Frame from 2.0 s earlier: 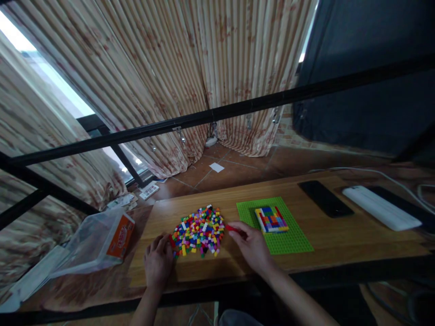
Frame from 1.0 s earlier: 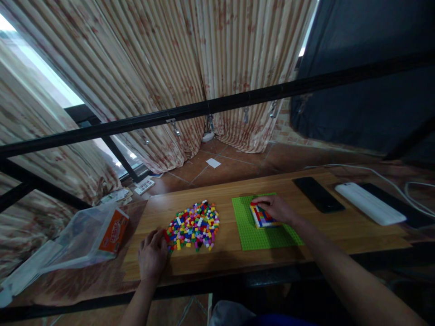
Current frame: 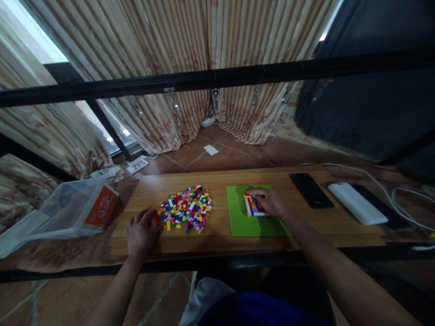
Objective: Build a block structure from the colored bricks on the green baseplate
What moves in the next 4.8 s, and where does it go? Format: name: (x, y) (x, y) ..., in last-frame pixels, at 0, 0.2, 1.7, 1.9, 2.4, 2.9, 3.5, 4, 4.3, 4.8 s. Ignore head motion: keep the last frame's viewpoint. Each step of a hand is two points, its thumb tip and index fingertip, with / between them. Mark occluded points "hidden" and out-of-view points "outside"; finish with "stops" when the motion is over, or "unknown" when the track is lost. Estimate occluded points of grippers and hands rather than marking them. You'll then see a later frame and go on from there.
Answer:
blue brick: hidden hidden hidden hidden hidden hidden hidden (183, 201) (243, 201) (259, 199)

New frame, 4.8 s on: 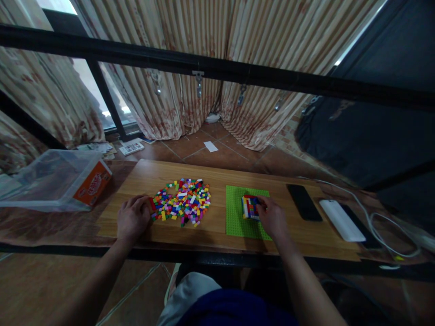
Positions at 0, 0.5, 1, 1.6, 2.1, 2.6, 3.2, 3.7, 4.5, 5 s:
right hand: (259, 204)/(256, 198) (256, 201)/(249, 200) (268, 193)/(264, 194) (257, 195)/(257, 194) (252, 200)/(255, 201) (257, 196)/(258, 196) (247, 180)/(247, 182) (244, 183)/(244, 186) (271, 175)/(262, 177) (231, 218)/(227, 216)

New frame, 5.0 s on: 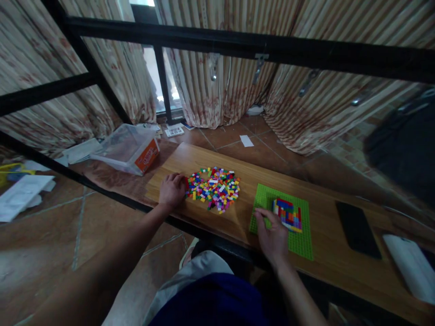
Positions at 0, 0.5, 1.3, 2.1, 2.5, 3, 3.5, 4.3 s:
white brick: hidden hidden (210, 181) (243, 200) (243, 199) (242, 198) (242, 196) hidden
right hand: (259, 215)/(255, 212) (219, 214)/(216, 213) (212, 184)/(210, 180) (243, 201)/(243, 203) (244, 199)/(243, 203) (244, 198)/(242, 201) (243, 197)/(240, 194) (241, 199)/(241, 199)

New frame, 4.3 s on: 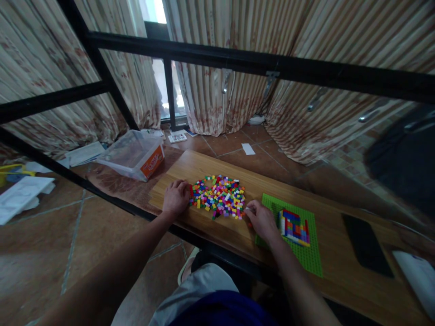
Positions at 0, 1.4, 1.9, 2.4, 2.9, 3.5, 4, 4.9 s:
red brick: hidden (218, 181) (216, 182) hidden hidden hidden (248, 236) (280, 264)
lime green brick: hidden hidden hidden hidden hidden hidden (243, 232) (263, 261)
left hand: (186, 190)/(189, 185) (186, 190)/(190, 186) (186, 190)/(190, 186) (185, 189)/(189, 185) (185, 189)/(189, 184) (185, 188)/(187, 184) (215, 212)/(215, 202) (276, 273)/(268, 257)
right hand: (246, 209)/(246, 209) (215, 183)/(215, 181) (212, 184)/(212, 183) (237, 198)/(234, 195) (239, 198)/(238, 201) (235, 198)/(230, 199) (251, 235)/(243, 233) (291, 274)/(277, 255)

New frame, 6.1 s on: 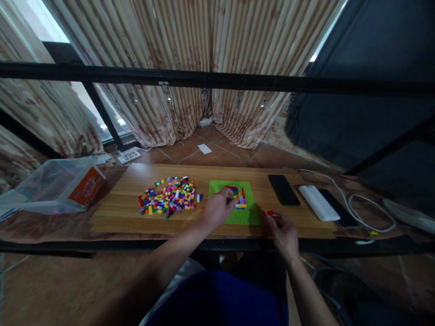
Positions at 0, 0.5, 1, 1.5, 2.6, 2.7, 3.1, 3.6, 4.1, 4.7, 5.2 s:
red brick: (271, 213) (269, 204) (269, 204) (269, 205) (269, 205) (269, 205) (269, 205) (269, 206) (269, 205) (269, 207) (270, 209)
left hand: (236, 201)/(234, 198) (240, 194)/(235, 193) (237, 191)/(234, 182) (238, 191)/(233, 179) (236, 192)/(235, 178) (231, 191)/(232, 178) (233, 188)/(234, 182) (234, 190)/(236, 185) (232, 186)/(236, 185) (237, 194)/(239, 190) (217, 198)/(220, 189)
right hand: (267, 215)/(269, 212) (268, 205)/(267, 203) (267, 206)/(267, 204) (267, 206)/(268, 205) (268, 206)/(268, 205) (267, 207)/(268, 205) (267, 206)/(269, 205) (267, 207)/(269, 206) (269, 206)/(269, 204) (265, 209)/(268, 205) (266, 210)/(269, 207)

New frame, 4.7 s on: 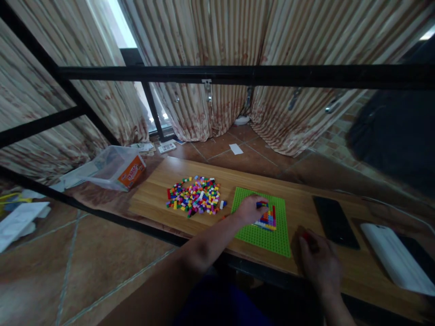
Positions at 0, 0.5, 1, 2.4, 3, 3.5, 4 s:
left hand: (267, 209)/(270, 205) (243, 210)/(248, 200) (195, 192)/(199, 187) (204, 188)/(207, 190) (195, 187)/(198, 183) (189, 183)/(190, 184) (189, 184)/(194, 183)

